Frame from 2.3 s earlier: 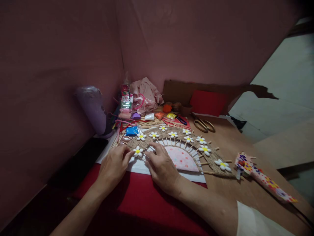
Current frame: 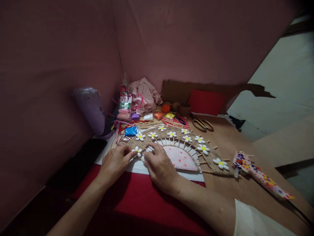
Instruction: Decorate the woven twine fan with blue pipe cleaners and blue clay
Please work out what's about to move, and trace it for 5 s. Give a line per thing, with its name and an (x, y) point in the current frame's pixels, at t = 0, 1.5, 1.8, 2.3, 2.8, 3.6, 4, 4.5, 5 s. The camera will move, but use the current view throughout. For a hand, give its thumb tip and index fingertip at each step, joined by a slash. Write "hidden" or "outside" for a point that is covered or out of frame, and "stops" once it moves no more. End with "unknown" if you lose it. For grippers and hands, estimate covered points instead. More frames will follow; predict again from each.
left hand: (136, 150)/(131, 157) (129, 156)/(134, 149) (135, 162)/(136, 151) (136, 162)/(137, 150) (125, 153)/(127, 141) (130, 150)/(133, 145) (135, 117)/(134, 122) (124, 90)/(128, 101) (135, 125)/(140, 123)
right hand: (147, 161)/(143, 158) (147, 161)/(144, 158) (147, 161)/(144, 158) (147, 161)/(143, 158) (148, 160)/(143, 156) (149, 165)/(141, 156) (139, 171)/(143, 173) (135, 178)/(143, 178) (138, 176)/(142, 177)

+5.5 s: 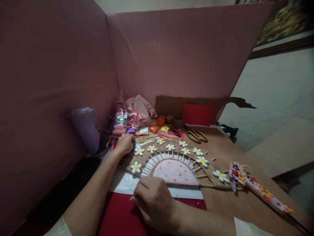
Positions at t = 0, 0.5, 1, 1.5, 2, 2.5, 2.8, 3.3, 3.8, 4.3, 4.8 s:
blue clay in clear plastic packet: (134, 145) (133, 145) (129, 140) (147, 140) (163, 155) (163, 163) (159, 162) (166, 156) (169, 149) (171, 149) (165, 151)
left hand: (131, 143)/(135, 142) (131, 144)/(134, 141) (126, 137)/(130, 135) (150, 133)/(150, 134) (163, 143)/(161, 145) (164, 145)/(162, 148) (165, 147)/(162, 150) (173, 151)/(166, 154) (169, 151)/(166, 157) (166, 147)/(163, 155) (170, 152)/(167, 159)
right hand: (133, 199)/(138, 200) (134, 198)/(137, 198) (135, 196)/(136, 197) (164, 148)/(160, 149) (165, 149)/(165, 158) (166, 152)/(165, 157) (165, 156)/(163, 157) (171, 152)/(170, 154) (173, 152)/(171, 154) (175, 151)/(170, 150) (174, 151)/(166, 147)

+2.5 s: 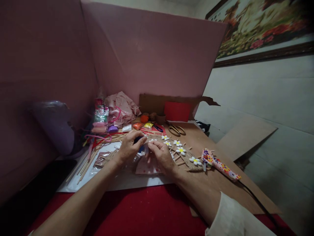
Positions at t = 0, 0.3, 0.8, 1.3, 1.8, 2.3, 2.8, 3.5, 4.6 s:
blue clay in clear plastic packet: (141, 147) (135, 149) (141, 142) (146, 137) (149, 135) (144, 137) (143, 140) (140, 141) (139, 142)
left hand: (146, 138)/(144, 141) (147, 140)/(144, 143) (153, 142)/(147, 146) (150, 143)/(147, 150) (148, 140)/(145, 148) (151, 144)/(149, 151) (148, 136)/(147, 138) (147, 136)/(143, 137) (147, 135)/(143, 138)
right hand: (148, 144)/(147, 149) (146, 148)/(145, 149) (152, 144)/(151, 145) (154, 143)/(152, 145) (156, 143)/(151, 142) (155, 142)/(148, 140) (155, 143)/(150, 136) (150, 146)/(148, 144) (152, 144)/(148, 141)

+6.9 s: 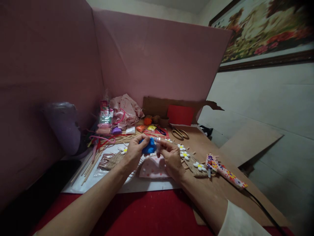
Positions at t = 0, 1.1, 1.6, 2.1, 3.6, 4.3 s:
right hand: (157, 147)/(155, 141) (154, 148)/(154, 144) (154, 148)/(154, 142) (153, 149)/(154, 143) (150, 152)/(152, 149) (152, 151)/(152, 148)

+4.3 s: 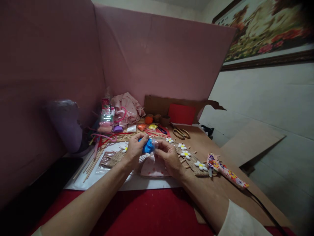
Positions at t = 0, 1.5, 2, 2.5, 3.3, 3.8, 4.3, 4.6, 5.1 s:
blue clay in clear plastic packet: (149, 146) (149, 143) (148, 143) (149, 144) (155, 137) (144, 137) (146, 137) (151, 138) hidden
left hand: (152, 134)/(147, 140) (152, 137)/(149, 137) (152, 136)/(148, 137) (153, 138)/(150, 139) (154, 144)/(152, 147) (152, 143)/(151, 147) (153, 143)/(152, 148) (152, 142)/(151, 147) (154, 143)/(153, 148)
right hand: (153, 149)/(153, 146) (158, 145)/(156, 140) (156, 146)/(154, 142) (157, 144)/(155, 144) (157, 148)/(152, 142) (157, 148)/(150, 142) (158, 148)/(150, 145) (158, 149)/(149, 141) (159, 148)/(151, 144)

